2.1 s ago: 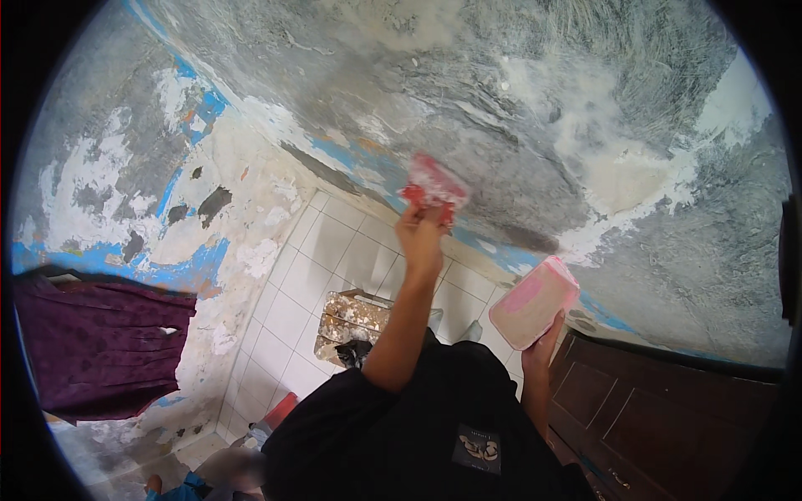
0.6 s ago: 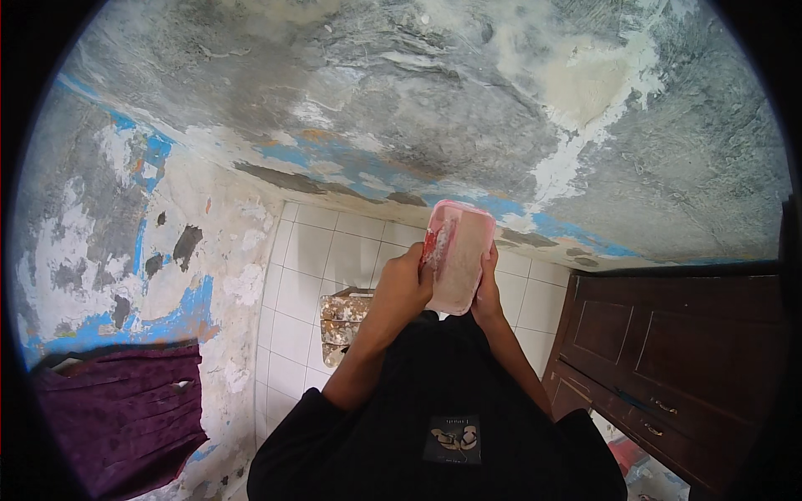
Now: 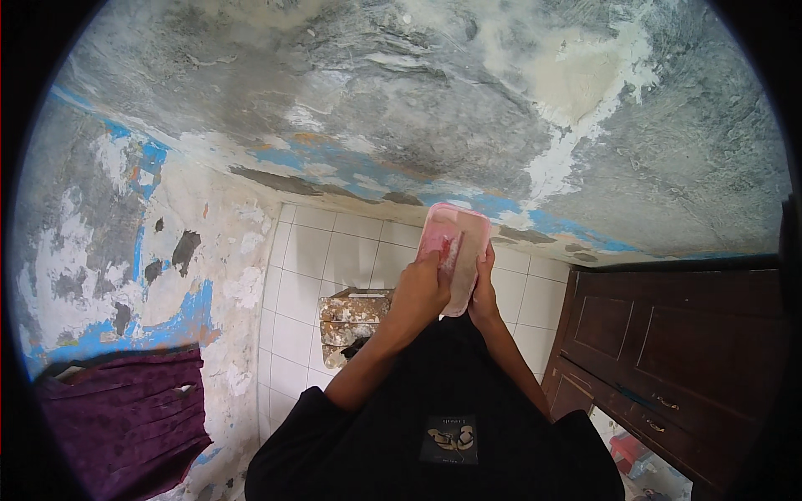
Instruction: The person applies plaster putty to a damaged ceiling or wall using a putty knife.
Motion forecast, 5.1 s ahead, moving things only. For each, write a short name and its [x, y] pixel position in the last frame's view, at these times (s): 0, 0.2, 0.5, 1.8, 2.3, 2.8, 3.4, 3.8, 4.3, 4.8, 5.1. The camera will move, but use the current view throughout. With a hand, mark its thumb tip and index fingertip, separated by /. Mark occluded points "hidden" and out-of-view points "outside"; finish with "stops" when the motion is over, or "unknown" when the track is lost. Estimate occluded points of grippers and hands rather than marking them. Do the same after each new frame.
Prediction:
red plastic putty knife: [449, 253] [438, 247] [430, 251] [373, 141] [346, 177] [373, 147] [386, 168] [370, 159] [386, 131] [343, 148] [374, 135]
pink putty tray: [455, 258] [454, 256] [453, 252] [483, 242] [486, 247] [490, 251] [496, 256] [502, 259] [496, 256] [492, 255] [489, 254]
left hand: [440, 271]/[436, 264] [430, 260]/[427, 255] [422, 263]/[425, 254] [388, 145]/[386, 139] [359, 185]/[359, 179] [389, 156]/[390, 149] [401, 174]/[398, 167] [378, 173]/[374, 165] [400, 154]/[398, 144] [354, 155]/[353, 148] [379, 159]/[380, 149]
right hand: [482, 255]/[480, 236] [483, 253]/[481, 235] [482, 250]/[481, 232] [516, 240]/[506, 226] unknown

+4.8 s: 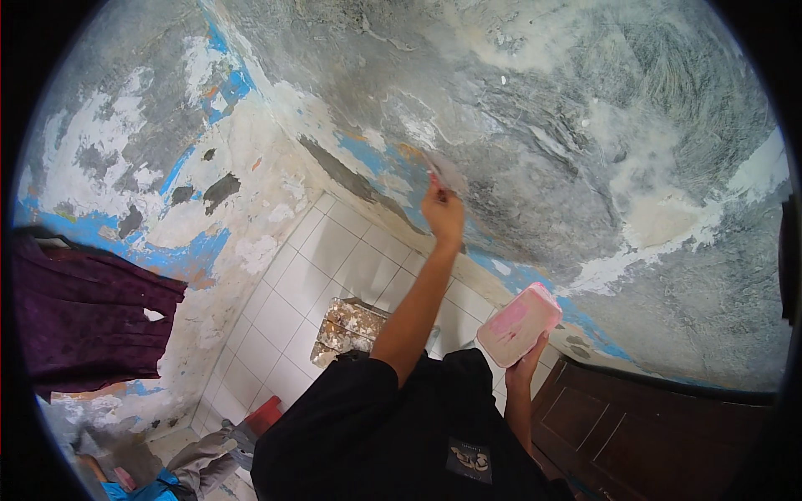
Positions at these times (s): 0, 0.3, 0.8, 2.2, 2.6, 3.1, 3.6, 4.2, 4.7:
red plastic putty knife: [437, 177] [484, 184] [522, 195] [505, 206] [572, 243] [487, 212] [569, 249] [536, 242] [484, 257]
pink putty tray: [520, 322] [519, 320] [528, 330] [532, 340] [532, 345] [535, 347] [560, 344] [567, 350] hidden
left hand: [445, 187]/[447, 181] [479, 206]/[483, 198] [531, 219]/[512, 190] [523, 220]/[515, 206] [576, 276]/[576, 260] [502, 225]/[493, 209] [570, 279]/[571, 274] [550, 259]/[550, 249] [486, 259]/[485, 252]

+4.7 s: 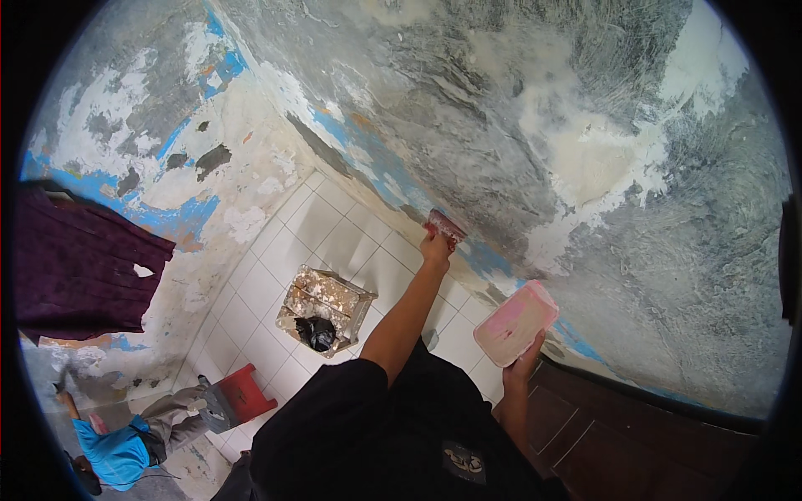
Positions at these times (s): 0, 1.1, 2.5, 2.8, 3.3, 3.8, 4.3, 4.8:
red plastic putty knife: [445, 230] [523, 235] [472, 222] [480, 227] [512, 247] [436, 155] [531, 236] [505, 198]
pink putty tray: hidden [519, 334] [521, 332] [521, 338] [525, 336] [524, 339] [524, 341] [530, 350]
left hand: [446, 233]/[446, 226] [522, 257]/[522, 241] [482, 242]/[482, 235] [492, 236]/[492, 229] [508, 275]/[512, 274] [448, 175]/[432, 151] [524, 263]/[520, 223] [512, 227]/[504, 198]

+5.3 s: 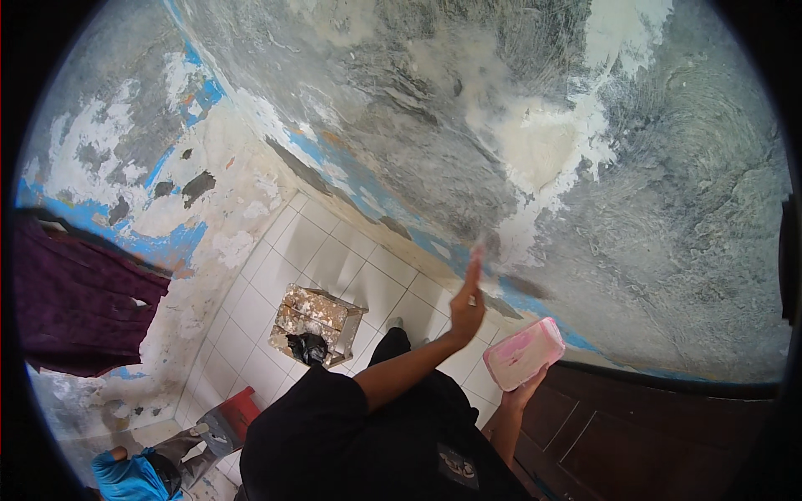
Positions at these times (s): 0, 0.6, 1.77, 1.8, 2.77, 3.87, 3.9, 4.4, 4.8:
red plastic putty knife: [477, 257] [491, 234] [426, 248] [427, 251] [432, 255] [419, 241] [423, 242] [457, 230] [499, 230]
pink putty tray: [524, 353] [517, 332] [443, 289] [442, 289] [437, 278] [479, 301] [481, 303] [496, 320] [515, 324]
left hand: [477, 284]/[471, 261] [494, 260]/[495, 251] [412, 252]/[414, 247] [414, 257]/[417, 250] [420, 262]/[418, 260] [411, 253]/[414, 247] [418, 253]/[420, 247] [470, 234]/[468, 226] [497, 255]/[495, 246]
right hand: [548, 366]/[538, 347] [540, 341]/[530, 325] [474, 290]/[471, 280] [472, 289]/[469, 279] [463, 281]/[463, 270] [505, 312]/[503, 300] [508, 316]/[506, 304] [522, 336]/[520, 326] [537, 337]/[531, 325]

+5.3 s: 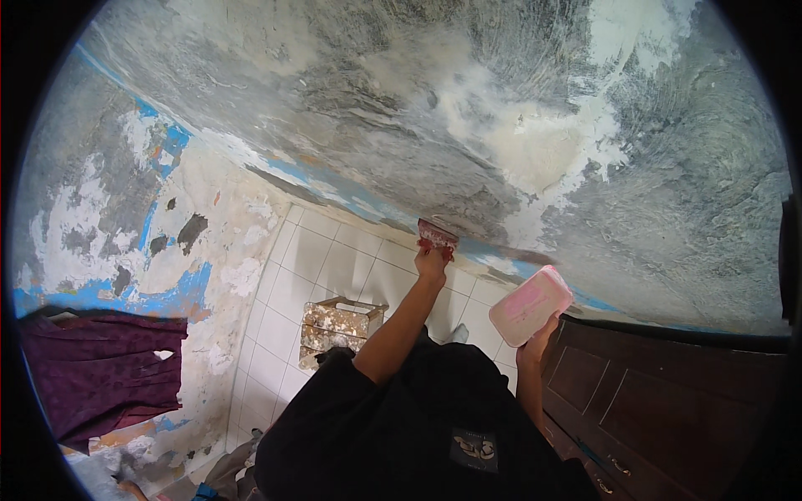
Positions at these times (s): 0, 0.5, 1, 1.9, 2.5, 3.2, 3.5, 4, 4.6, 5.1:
red plastic putty knife: [437, 237] [495, 230] [442, 235] [425, 224] [537, 231] [507, 234] [539, 272] [504, 248] [476, 262] [518, 245]
pink putty tray: [531, 306] [535, 308] [536, 309] [534, 303] [551, 304] [558, 321] [557, 325] [557, 330] [554, 326] [548, 326]
left hand: [442, 250]/[439, 241] [507, 245]/[502, 236] [449, 238]/[448, 232] [434, 233]/[433, 225] [541, 270]/[542, 257] [521, 235]/[521, 231] [541, 300]/[540, 288] [515, 254]/[512, 245] [486, 271]/[484, 263] [529, 260]/[531, 253]
right hand: [558, 316]/[551, 303] [558, 314]/[551, 303] [563, 316]/[555, 303] [562, 310]/[551, 296] [567, 314]/[558, 298] [581, 330]/[573, 315] [580, 334]/[569, 318] [581, 339]/[572, 323] [580, 334]/[572, 317] [575, 332]/[565, 317]

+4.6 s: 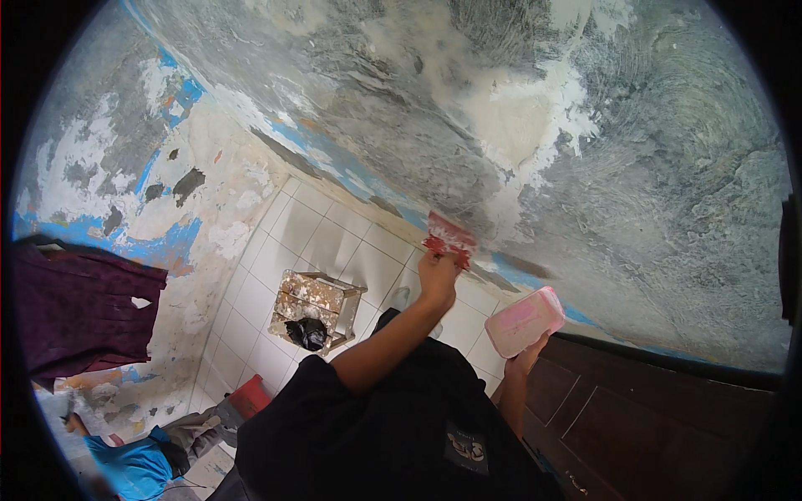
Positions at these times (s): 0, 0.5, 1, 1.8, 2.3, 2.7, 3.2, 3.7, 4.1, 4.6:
red plastic putty knife: [449, 242] [494, 231] [431, 226] [474, 218] [400, 191] [504, 190] [383, 175] [546, 216] [554, 184] [509, 243]
pink putty tray: [524, 322] [518, 321] [512, 312] [516, 316] [517, 307] [513, 313] [517, 313] [523, 321] [519, 319] [520, 329]
left hand: [458, 252]/[457, 243] [504, 247]/[507, 241] [436, 228]/[437, 222] [472, 244]/[471, 237] [404, 194]/[407, 194] [524, 215]/[516, 201] [412, 192]/[402, 178] [545, 255]/[540, 218] [543, 223]/[563, 202] [501, 267]/[503, 252]
right hand: [550, 334]/[544, 317] [544, 331]/[537, 316] [539, 321]/[530, 306] [542, 325]/[535, 309] [543, 316]/[535, 302] [533, 314]/[524, 302] [544, 320]/[534, 307] [544, 322]/[533, 310] [544, 328]/[534, 315] [545, 340]/[536, 326]

